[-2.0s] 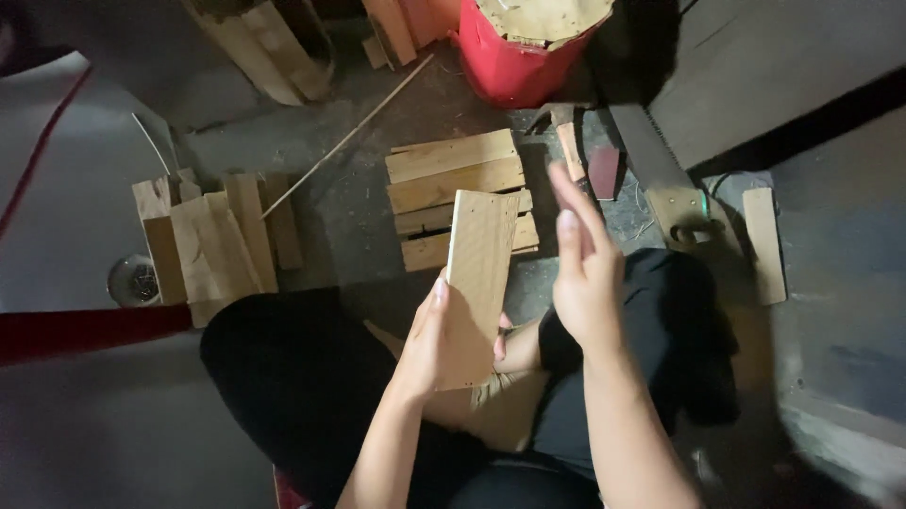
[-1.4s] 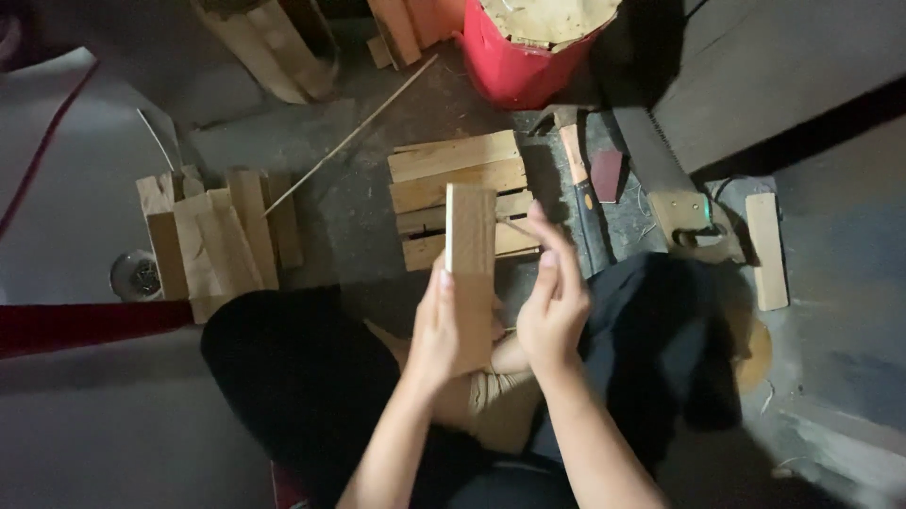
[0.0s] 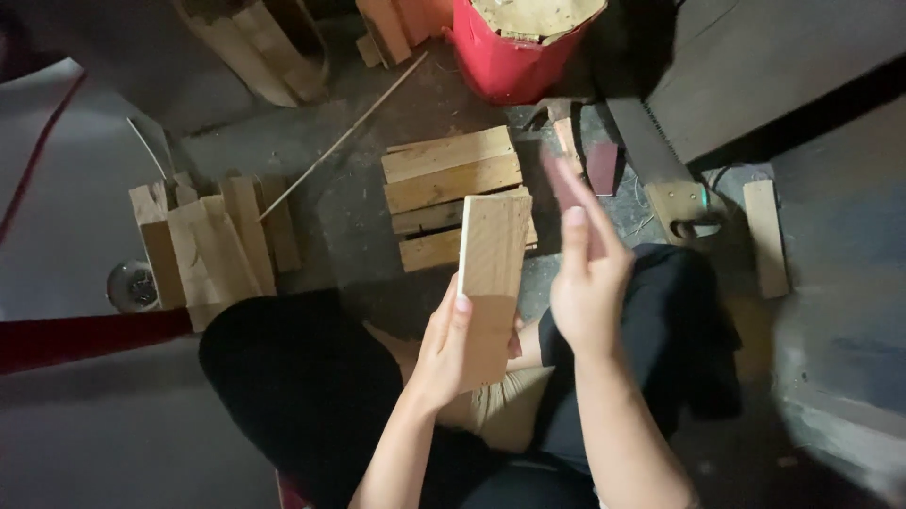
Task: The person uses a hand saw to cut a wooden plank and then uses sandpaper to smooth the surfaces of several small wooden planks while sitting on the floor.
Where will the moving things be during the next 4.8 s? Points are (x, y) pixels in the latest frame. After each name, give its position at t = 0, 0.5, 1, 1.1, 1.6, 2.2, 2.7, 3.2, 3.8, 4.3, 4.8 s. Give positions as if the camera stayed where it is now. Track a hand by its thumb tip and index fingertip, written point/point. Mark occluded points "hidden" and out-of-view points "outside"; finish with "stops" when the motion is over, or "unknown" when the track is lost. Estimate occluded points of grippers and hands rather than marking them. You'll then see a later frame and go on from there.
small light wooden plank: (490, 290) (484, 290) (499, 292) (499, 292) (497, 294) (497, 296) (500, 298) (500, 288) (482, 285) (472, 282) (470, 296)
maroon sandpaper sheet: (569, 201) (581, 211) (555, 212) (535, 202) (592, 225) (537, 244) (525, 208) (527, 202) (504, 215) (489, 245) (528, 197)
left hand: (465, 298)/(494, 251) (458, 289)/(487, 250) (474, 295)/(502, 268) (480, 297)/(506, 266) (474, 296)/(504, 252) (479, 297)/(497, 257) (483, 309)/(504, 259) (485, 304)/(497, 263) (473, 300)/(484, 258) (455, 290)/(470, 248) (447, 296)/(476, 257)
right hand: (568, 215)/(559, 167) (582, 208)/(575, 177) (555, 227)/(544, 184) (539, 229)/(535, 179) (585, 225)/(578, 180) (529, 262)/(523, 223) (528, 228)/(523, 182) (524, 233)/(523, 182) (508, 244)/(505, 194) (509, 264)/(498, 221) (521, 210)/(505, 167)

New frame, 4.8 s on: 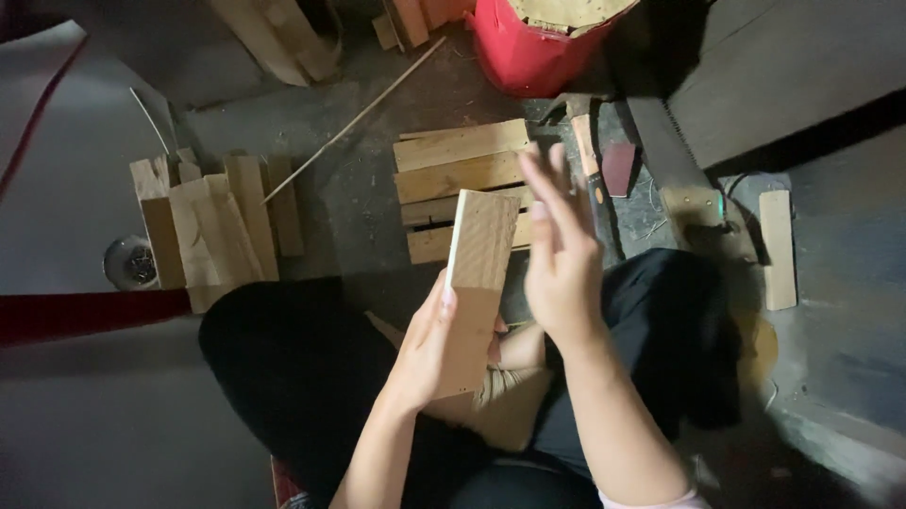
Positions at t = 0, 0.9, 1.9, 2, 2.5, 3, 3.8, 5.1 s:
small light wooden plank: (473, 291) (487, 276) (472, 286) (474, 291) (483, 276) (483, 278) (469, 301) (479, 292)
maroon sandpaper sheet: (539, 191) (511, 187) (608, 205) (580, 197) (498, 196) (504, 200) (566, 237) (533, 215)
left hand: (450, 290)/(480, 251) (480, 295)/(488, 249) (449, 288)/(482, 259) (451, 291)/(480, 253) (472, 294)/(492, 257) (478, 295)/(492, 250) (426, 299)/(476, 264) (453, 296)/(479, 261)
right hand: (532, 205)/(517, 158) (506, 223)/(508, 174) (603, 208)/(601, 172) (578, 199)/(567, 155) (501, 229)/(498, 179) (507, 236)/(508, 181) (574, 246)/(564, 200) (529, 236)/(529, 191)

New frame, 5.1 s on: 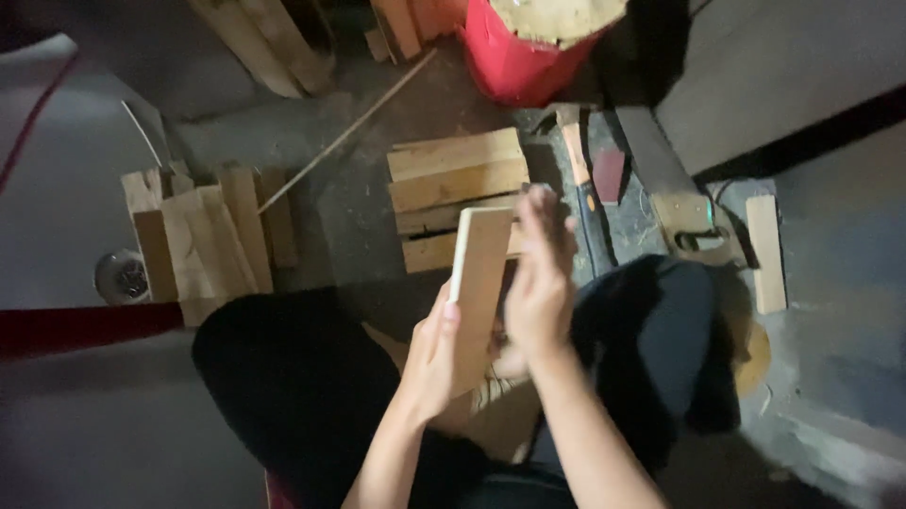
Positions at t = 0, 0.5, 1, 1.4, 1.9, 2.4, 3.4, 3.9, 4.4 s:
small light wooden plank: (476, 300) (462, 301) (470, 269) (462, 279) (437, 286) (457, 286) (532, 238) (518, 235) (516, 233)
maroon sandpaper sheet: (529, 223) (566, 235) (530, 247) (524, 255) (483, 222) (472, 176) (482, 181) stops
left hand: (451, 303)/(475, 269) (442, 304)/(463, 267) (485, 301)/(434, 254) (468, 297)/(437, 265) (399, 281)/(455, 275) (440, 262)/(454, 272) (489, 222)/(478, 189) stops
right hand: (525, 244)/(524, 201) (573, 245)/(566, 219) (548, 242)/(544, 223) (558, 244)/(543, 216) (488, 214)/(489, 201) (539, 260)/(521, 270) (529, 280)/(543, 239) (509, 278)/(515, 236) (504, 268)/(512, 238)

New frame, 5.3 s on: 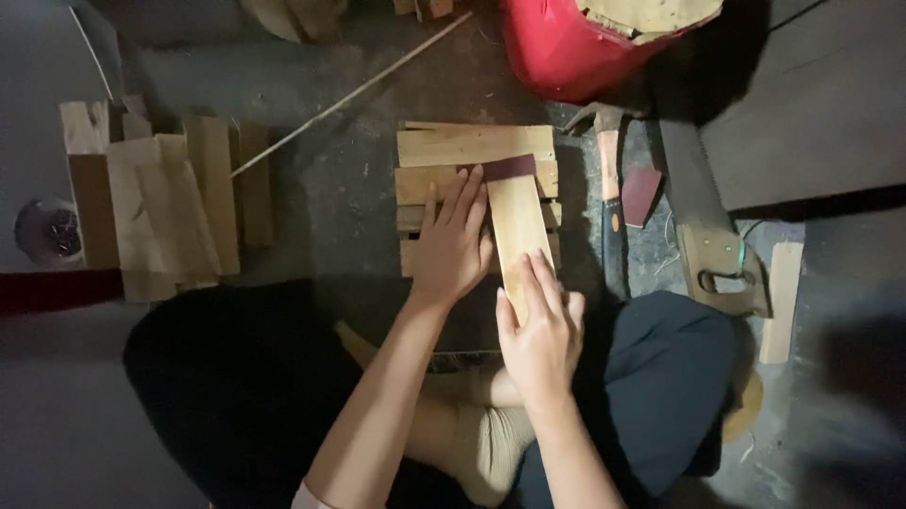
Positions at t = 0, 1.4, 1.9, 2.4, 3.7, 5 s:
small light wooden plank: (522, 250) (523, 247) (526, 267) (543, 227) (542, 254) (529, 257)
right hand: (499, 290)/(519, 257) (500, 290)/(520, 257) (508, 310)/(525, 272) (535, 279)/(548, 246) (531, 295)/(545, 260) (510, 299)/(522, 268)

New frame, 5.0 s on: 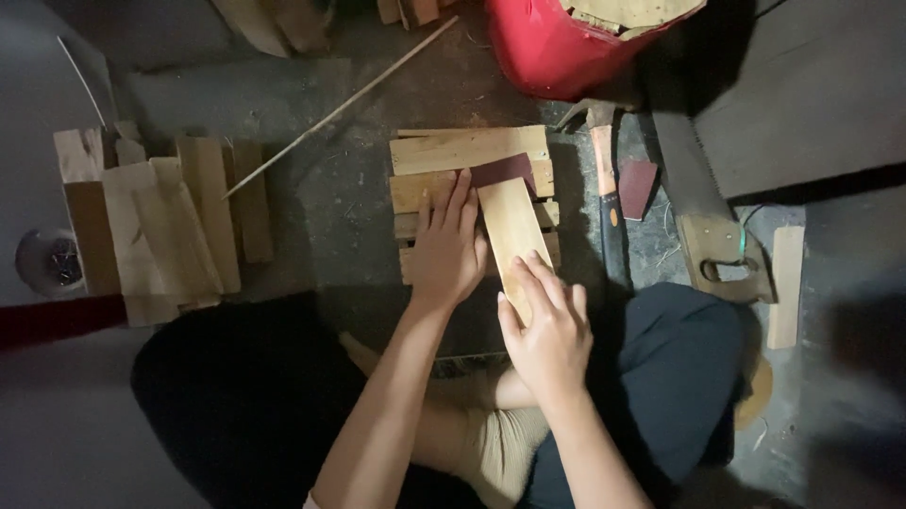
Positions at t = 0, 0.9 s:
left hand: (480, 234)/(474, 192) (475, 209)/(472, 170)

